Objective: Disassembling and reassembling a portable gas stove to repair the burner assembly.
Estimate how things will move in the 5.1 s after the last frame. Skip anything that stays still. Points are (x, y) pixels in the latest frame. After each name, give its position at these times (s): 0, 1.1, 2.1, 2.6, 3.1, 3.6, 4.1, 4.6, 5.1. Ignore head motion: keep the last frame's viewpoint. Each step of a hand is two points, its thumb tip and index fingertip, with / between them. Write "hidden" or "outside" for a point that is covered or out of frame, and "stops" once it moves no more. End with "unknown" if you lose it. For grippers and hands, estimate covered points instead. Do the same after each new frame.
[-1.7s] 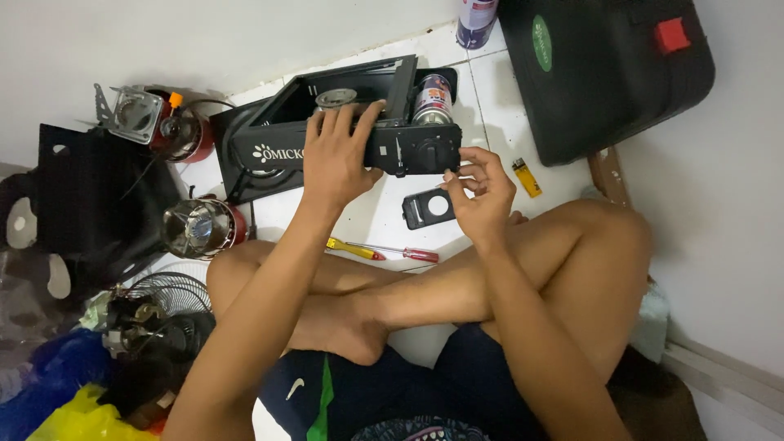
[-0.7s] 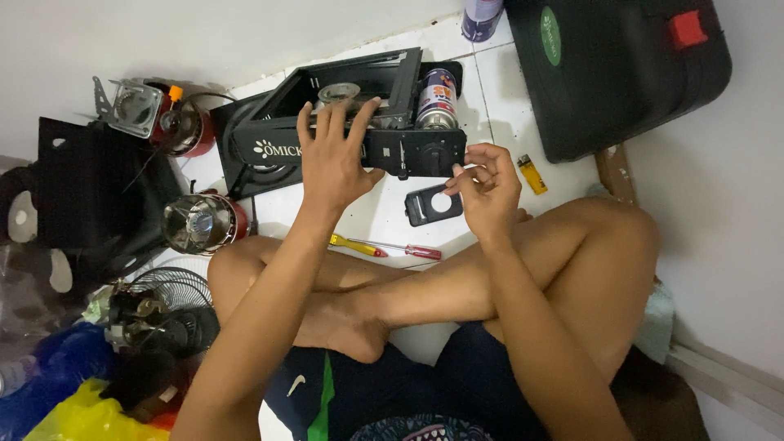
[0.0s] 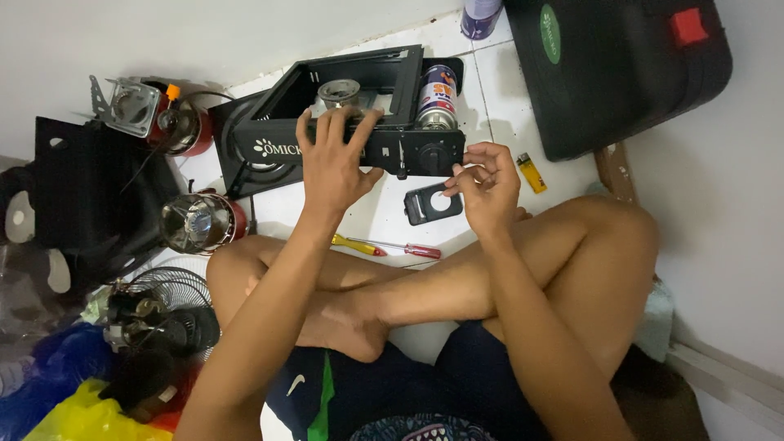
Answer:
black portable gas stove with fitted canister: (358, 114) (356, 116) (354, 122) (348, 130) (395, 147) (417, 130) stops
left hand: (376, 165)/(379, 108) (370, 159)/(376, 109) (349, 157)/(335, 154) (313, 150)/(324, 152) (343, 157)/(339, 161) (371, 122)/(357, 135) (372, 119)/(365, 128) (371, 113)/(363, 123) (359, 111)/(355, 125)
right hand: (460, 167)/(471, 150) (454, 172)/(466, 153) (440, 172)/(447, 158) (461, 170)/(459, 165) (491, 137)/(489, 161) (508, 144)/(489, 172) (479, 137)/(473, 173) (471, 133)/(476, 162) (479, 138)/(478, 150)

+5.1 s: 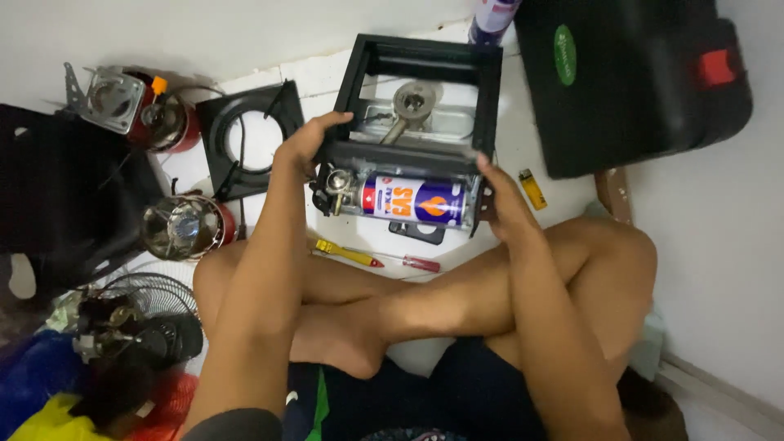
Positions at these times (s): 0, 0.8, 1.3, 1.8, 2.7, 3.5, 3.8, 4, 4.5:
black portable gas stove with fitted canister: (413, 132) (415, 139) (440, 165) (425, 182) (421, 184) (434, 178) (421, 178) (429, 181) (431, 180)
left hand: (352, 114)/(344, 126) (374, 203)/(343, 143) (410, 277)/(409, 202) (375, 286)/(380, 210) (335, 239)/(325, 171) (348, 132)/(351, 136) (307, 120)/(338, 123) (316, 145)/(339, 137) (324, 143)/(347, 136)
right hand: (478, 153)/(472, 161) (448, 175)/(460, 182) (424, 198)/(442, 209) (413, 264)/(443, 241) (438, 230)/(418, 209) (423, 228)/(430, 209) (423, 243)/(444, 201) (418, 258)/(444, 201) (409, 246)/(441, 200)

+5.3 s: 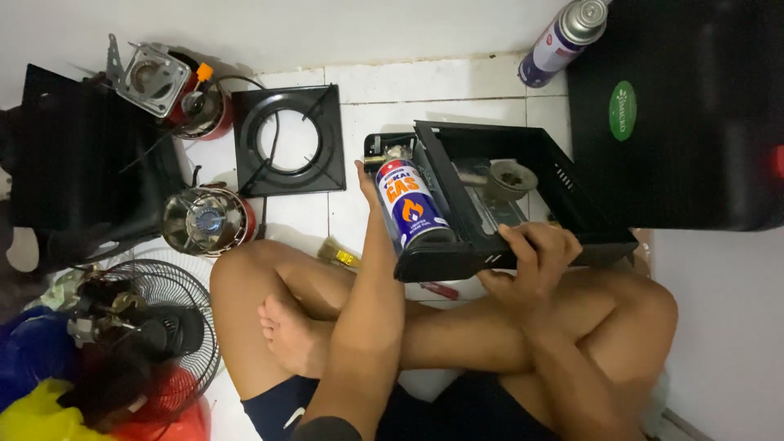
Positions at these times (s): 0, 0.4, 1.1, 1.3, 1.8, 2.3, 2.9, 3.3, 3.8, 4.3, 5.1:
black portable gas stove with fitted canister: (490, 202) (492, 204) (490, 207) (490, 206) (487, 204) (477, 206) (480, 206) (479, 204) (482, 225) (503, 278) (487, 244)
left hand: (352, 167)/(375, 162) (358, 160)/(384, 162) (359, 161)/(392, 173) (361, 160)/(395, 175) (355, 161)/(391, 166) (334, 154)/(365, 144) (338, 151)/(342, 140) (343, 156)/(370, 149) (366, 170)/(377, 168) (349, 190)/(355, 202) (320, 181)/(373, 166)
right hand: (478, 247)/(499, 221) (480, 255)/(480, 240) (484, 262)/(480, 251) (477, 262)/(476, 252) (479, 259)/(484, 248) (470, 255)/(493, 246) (467, 241)/(488, 238) (463, 248)/(490, 240) (469, 309)/(498, 277) (489, 396)/(507, 370) (466, 339)/(505, 291)

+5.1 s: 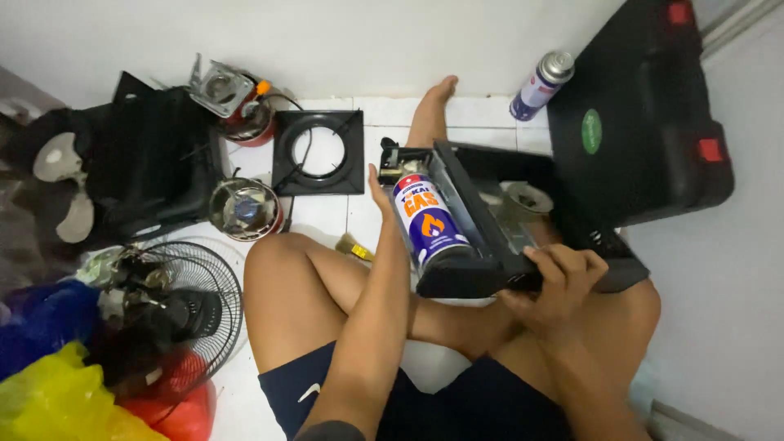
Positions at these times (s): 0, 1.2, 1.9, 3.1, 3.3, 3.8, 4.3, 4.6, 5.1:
black portable gas stove with fitted canister: (505, 220) (503, 203) (502, 199) (522, 202) (528, 202) (535, 206) (541, 211) (544, 211) (530, 209)
left hand: (350, 165)/(395, 161) (366, 163)/(386, 171) (382, 155)/(414, 162) (457, 265)/(483, 197) (452, 265)/(498, 203) (458, 257)/(498, 209) (457, 252)/(493, 201) (458, 250)/(495, 203) (460, 258)/(490, 215)
right hand: (491, 287)/(526, 248) (502, 250)/(541, 229) (487, 253)/(515, 218) (505, 235)/(499, 215) (509, 234)/(503, 213) (510, 231)/(508, 212) (519, 232)/(503, 211) (519, 232)/(503, 209) (512, 241)/(500, 223)

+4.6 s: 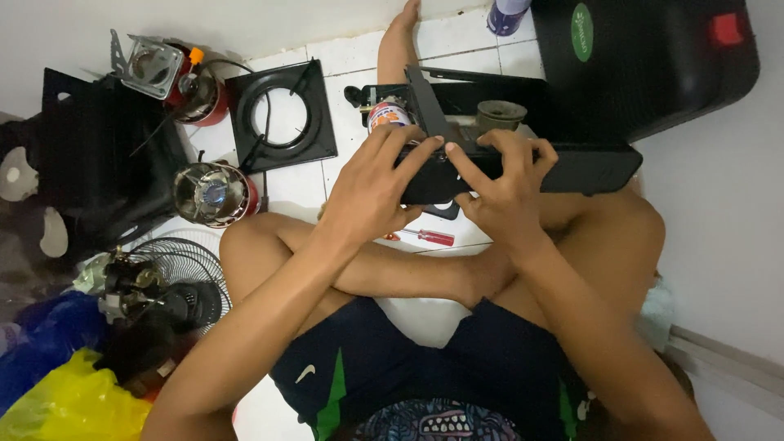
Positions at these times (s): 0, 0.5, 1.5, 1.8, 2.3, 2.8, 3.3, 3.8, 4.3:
black portable gas stove with fitted canister: (496, 138) (482, 140) (471, 130) (468, 124) (469, 136) (481, 144) (487, 138) (484, 137) (480, 136)
red-handled screwdriver: (423, 234) (423, 234) (423, 234) (423, 234) (423, 234) (423, 234) (423, 234) (435, 232) (566, 228)
left hand: (414, 202)/(437, 139) (420, 210)/(435, 154) (312, 116)/(307, 114) (311, 104)/(305, 105) (407, 245)/(407, 241) (436, 219)/(432, 217) (441, 212)/(437, 210) (435, 211)/(436, 213) (435, 216)/(436, 211)
right hand: (477, 169)/(446, 145) (473, 182)/(449, 162) (468, 177)/(452, 161) (457, 184)/(454, 177) (448, 191)/(451, 178) (479, 194)/(462, 166) (449, 246)/(454, 228) (441, 242)/(446, 230) (608, 230)/(624, 220)

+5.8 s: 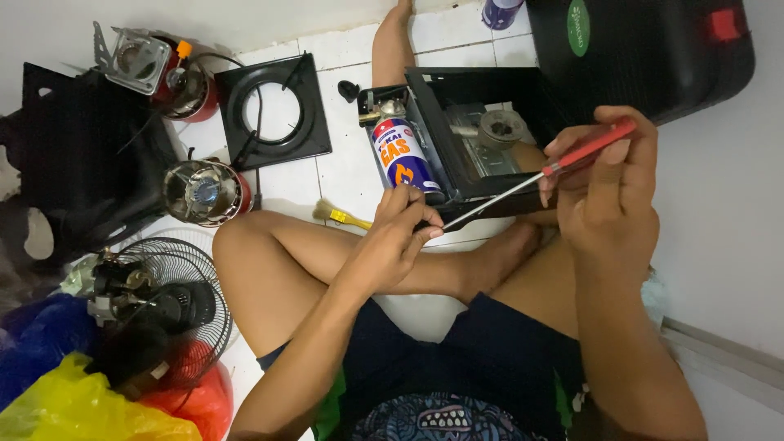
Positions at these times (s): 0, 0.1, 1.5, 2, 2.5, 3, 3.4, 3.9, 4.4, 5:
black portable gas stove with fitted canister: (484, 145) (484, 146) (485, 144) (486, 144) (483, 144) (484, 146) (484, 146) (487, 146) (490, 161) (472, 160)
red-handled screwdriver: (546, 172) (545, 170) (552, 181) (552, 195) (555, 220) (546, 249) (558, 249) (606, 236) (612, 230) (576, 199)
left hand: (438, 231)/(438, 228) (436, 231)/(437, 227) (429, 225)/(433, 226) (430, 222)/(433, 227) (427, 220)/(432, 221) (429, 220)/(433, 221) (423, 213)/(440, 201) (422, 236)/(466, 176) (429, 185)/(469, 160) (352, 124)/(353, 120)
right hand: (618, 143)/(602, 112) (614, 139)/(599, 108) (618, 159)/(610, 136) (618, 182)/(613, 161) (616, 227)/(635, 201) (590, 267)/(622, 251) (610, 263)/(636, 252) (663, 254)/(667, 245) (663, 250)/(670, 246) (631, 208)/(616, 199)

